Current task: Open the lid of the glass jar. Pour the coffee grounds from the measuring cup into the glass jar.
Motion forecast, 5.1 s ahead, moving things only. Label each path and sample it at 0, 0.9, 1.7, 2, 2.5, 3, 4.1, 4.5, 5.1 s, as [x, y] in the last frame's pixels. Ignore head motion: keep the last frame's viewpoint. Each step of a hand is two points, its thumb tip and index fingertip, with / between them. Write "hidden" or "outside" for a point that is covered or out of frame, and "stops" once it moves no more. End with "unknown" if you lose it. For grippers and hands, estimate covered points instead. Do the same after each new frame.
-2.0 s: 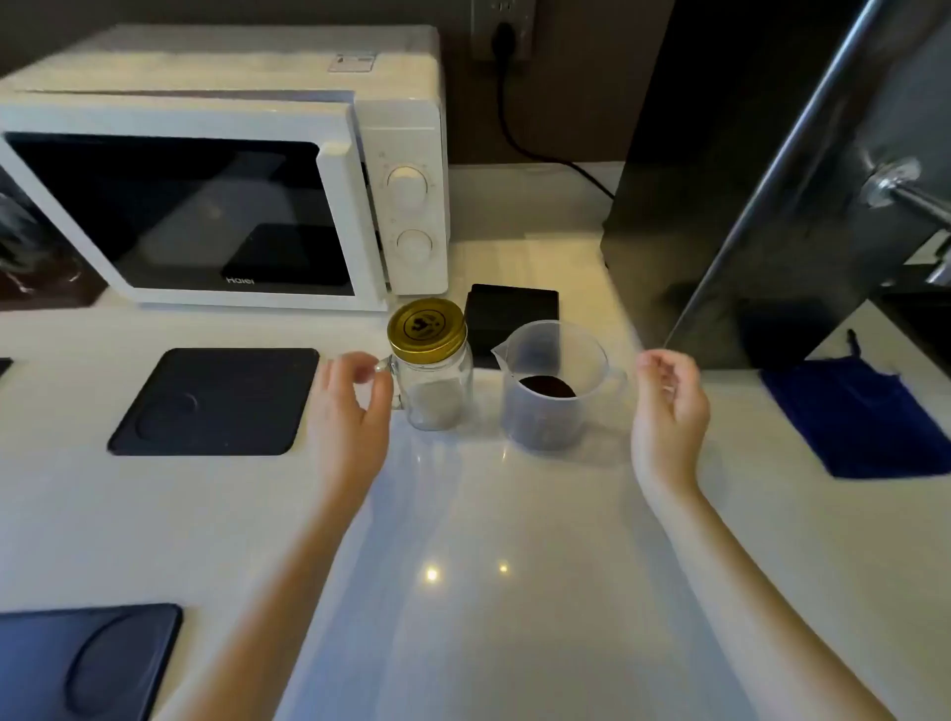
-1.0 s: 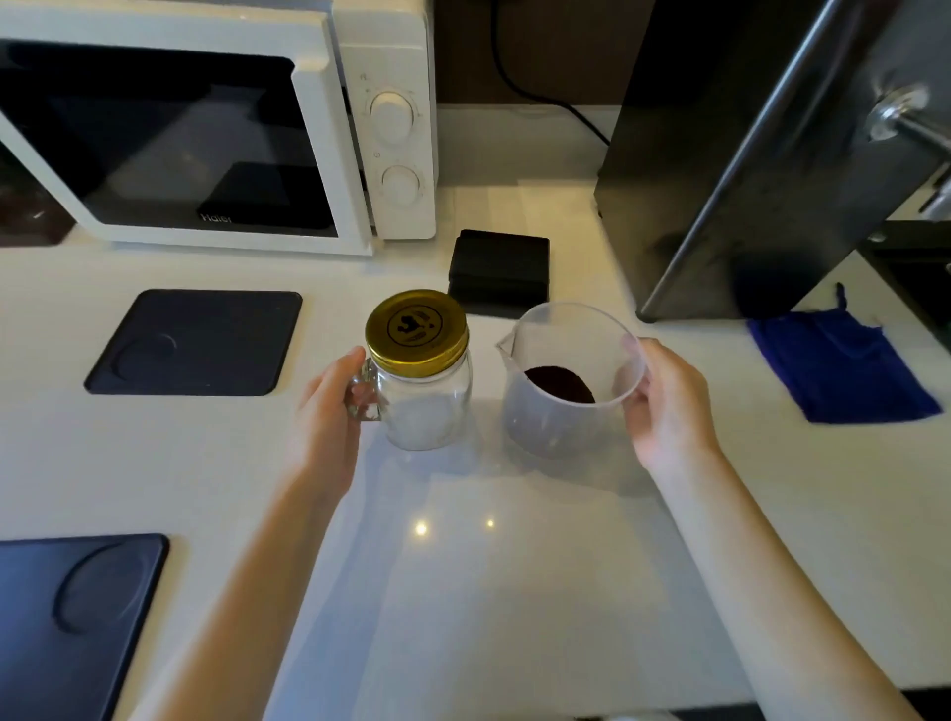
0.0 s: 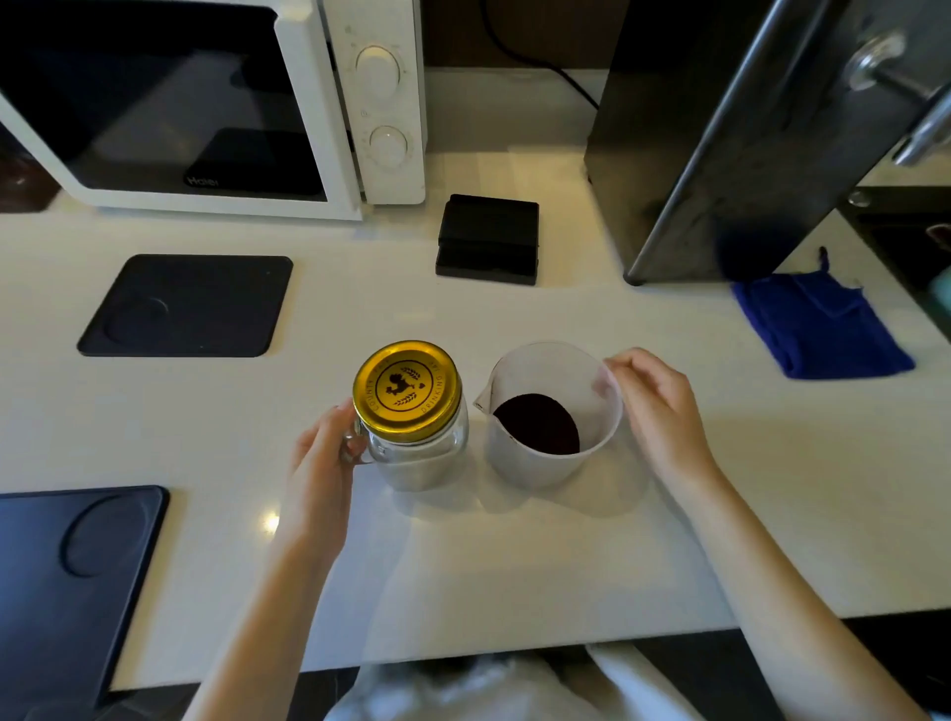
glass jar with handle: [416, 443] [418, 427] [418, 427] [418, 427] [418, 427] [418, 427] [456, 412] [464, 406] [469, 401]
gold metal jar lid: [406, 388] [395, 391] [462, 337] [478, 353] [478, 355] [478, 355] hidden hidden hidden
translucent plastic measuring cup: [548, 413] [552, 421] [552, 421] [552, 421] [552, 421] [552, 421] [558, 304] [549, 287] [541, 282]
left hand: [352, 408]/[393, 435] [362, 459]/[367, 449] [361, 466]/[366, 447] [363, 462]/[365, 442] [361, 468]/[360, 462] [327, 454]/[352, 418] [416, 357]/[388, 428] [433, 349]/[396, 417] [434, 346]/[406, 412]
right hand: [602, 365]/[604, 395] [370, 451]/[394, 351] [472, 372]/[460, 315] [491, 388]/[472, 330] [552, 317]/[534, 316] [621, 384]/[611, 430] [548, 204]/[585, 249] [490, 210]/[538, 236] [473, 223]/[524, 240]

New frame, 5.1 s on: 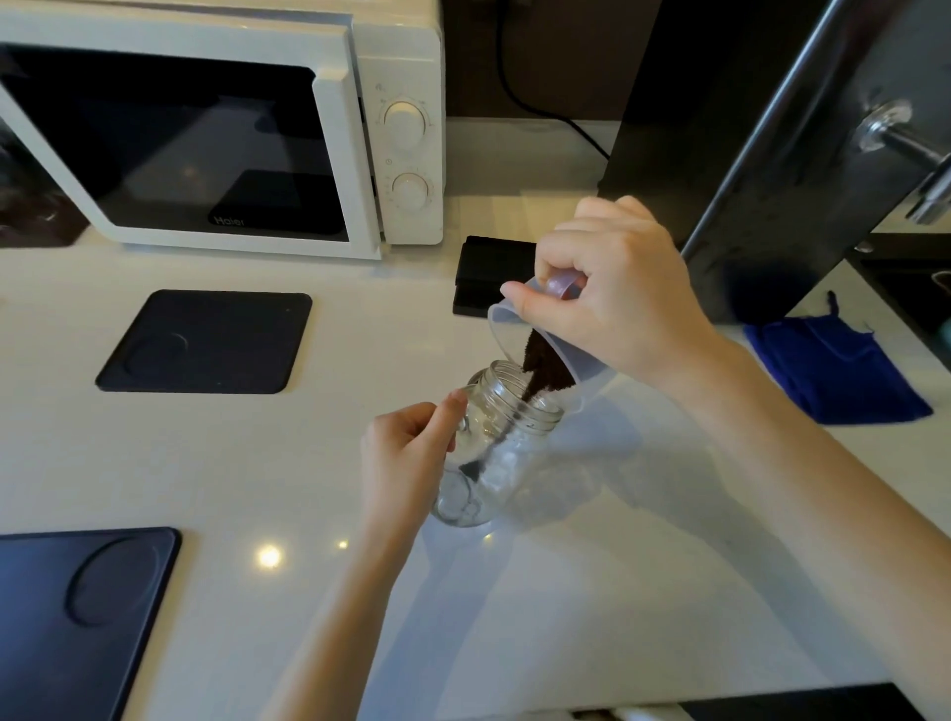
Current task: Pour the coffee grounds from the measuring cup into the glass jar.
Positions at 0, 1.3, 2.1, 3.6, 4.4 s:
right hand: [507, 274]/[556, 290] [495, 284]/[548, 301] [496, 279]/[543, 297] [484, 287]/[534, 308] [479, 293]/[532, 309]

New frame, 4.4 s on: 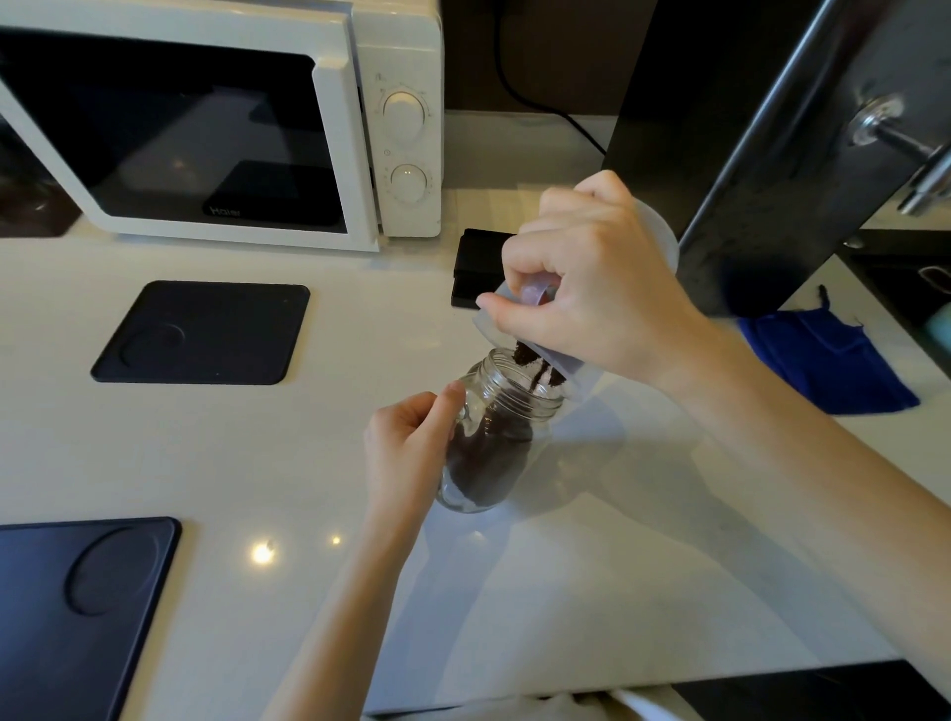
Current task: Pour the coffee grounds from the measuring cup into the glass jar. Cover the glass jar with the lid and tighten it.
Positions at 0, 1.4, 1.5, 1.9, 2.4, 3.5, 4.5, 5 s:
glass jar with handle: [495, 431] [494, 430] [491, 432] [482, 438] [467, 443] stops
gold metal jar lid: hidden hidden hidden hidden [503, 385] [503, 385] [495, 377] [474, 304]
translucent plastic measuring cup: [574, 303] [566, 297] [564, 298] [572, 330] [597, 420] [591, 434] stops
left hand: [458, 383]/[441, 451] [452, 382]/[435, 444] [452, 384]/[435, 444] [437, 402]/[411, 456] [409, 423]/[393, 457] [396, 480]/[391, 448] [422, 504]/[384, 446] [427, 490]/[390, 402]
right hand: [483, 280]/[535, 295] [468, 286]/[523, 302] [471, 284]/[530, 295] [567, 237]/[610, 280] [648, 359]/[651, 373] [566, 324]/[577, 341] [491, 416]/[475, 362] [458, 313]/[429, 276]

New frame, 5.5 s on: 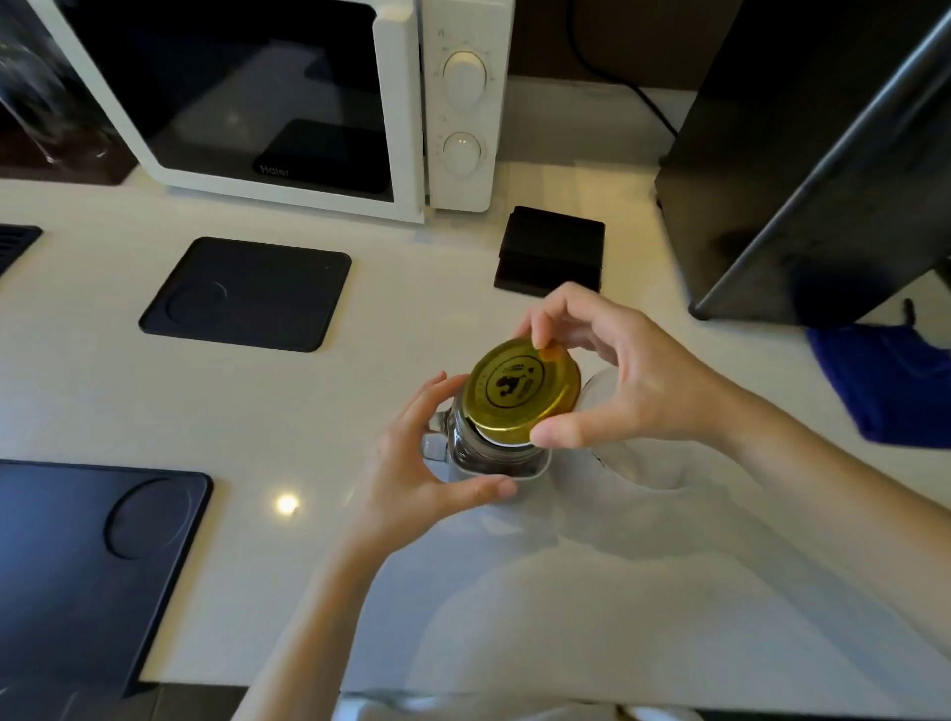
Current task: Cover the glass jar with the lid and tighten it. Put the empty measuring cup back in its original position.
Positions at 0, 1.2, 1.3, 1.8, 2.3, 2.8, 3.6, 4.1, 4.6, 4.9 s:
glass jar with handle: [498, 442] [500, 442] [500, 442] [500, 444] [498, 445] [492, 402] [501, 288] stops
gold metal jar lid: [522, 389] [508, 407] [508, 409] [509, 411] [506, 411] [498, 355] [506, 235] stops
left hand: [526, 488]/[488, 371] [525, 488]/[482, 379] [524, 485]/[482, 378] [519, 487]/[482, 384] [525, 489]/[486, 383] [511, 425]/[480, 343] [512, 296]/[478, 242] [497, 342]/[465, 292] [486, 481]/[468, 420] [484, 480]/[467, 426]
right hand: [527, 432]/[527, 355] [506, 444]/[520, 336] [497, 473]/[470, 333] [501, 480]/[452, 352] [473, 460]/[484, 370] [459, 392]/[485, 328] [474, 258]/[495, 211] [560, 284]/[556, 261] [714, 404]/[709, 409] [715, 411]/[724, 453]

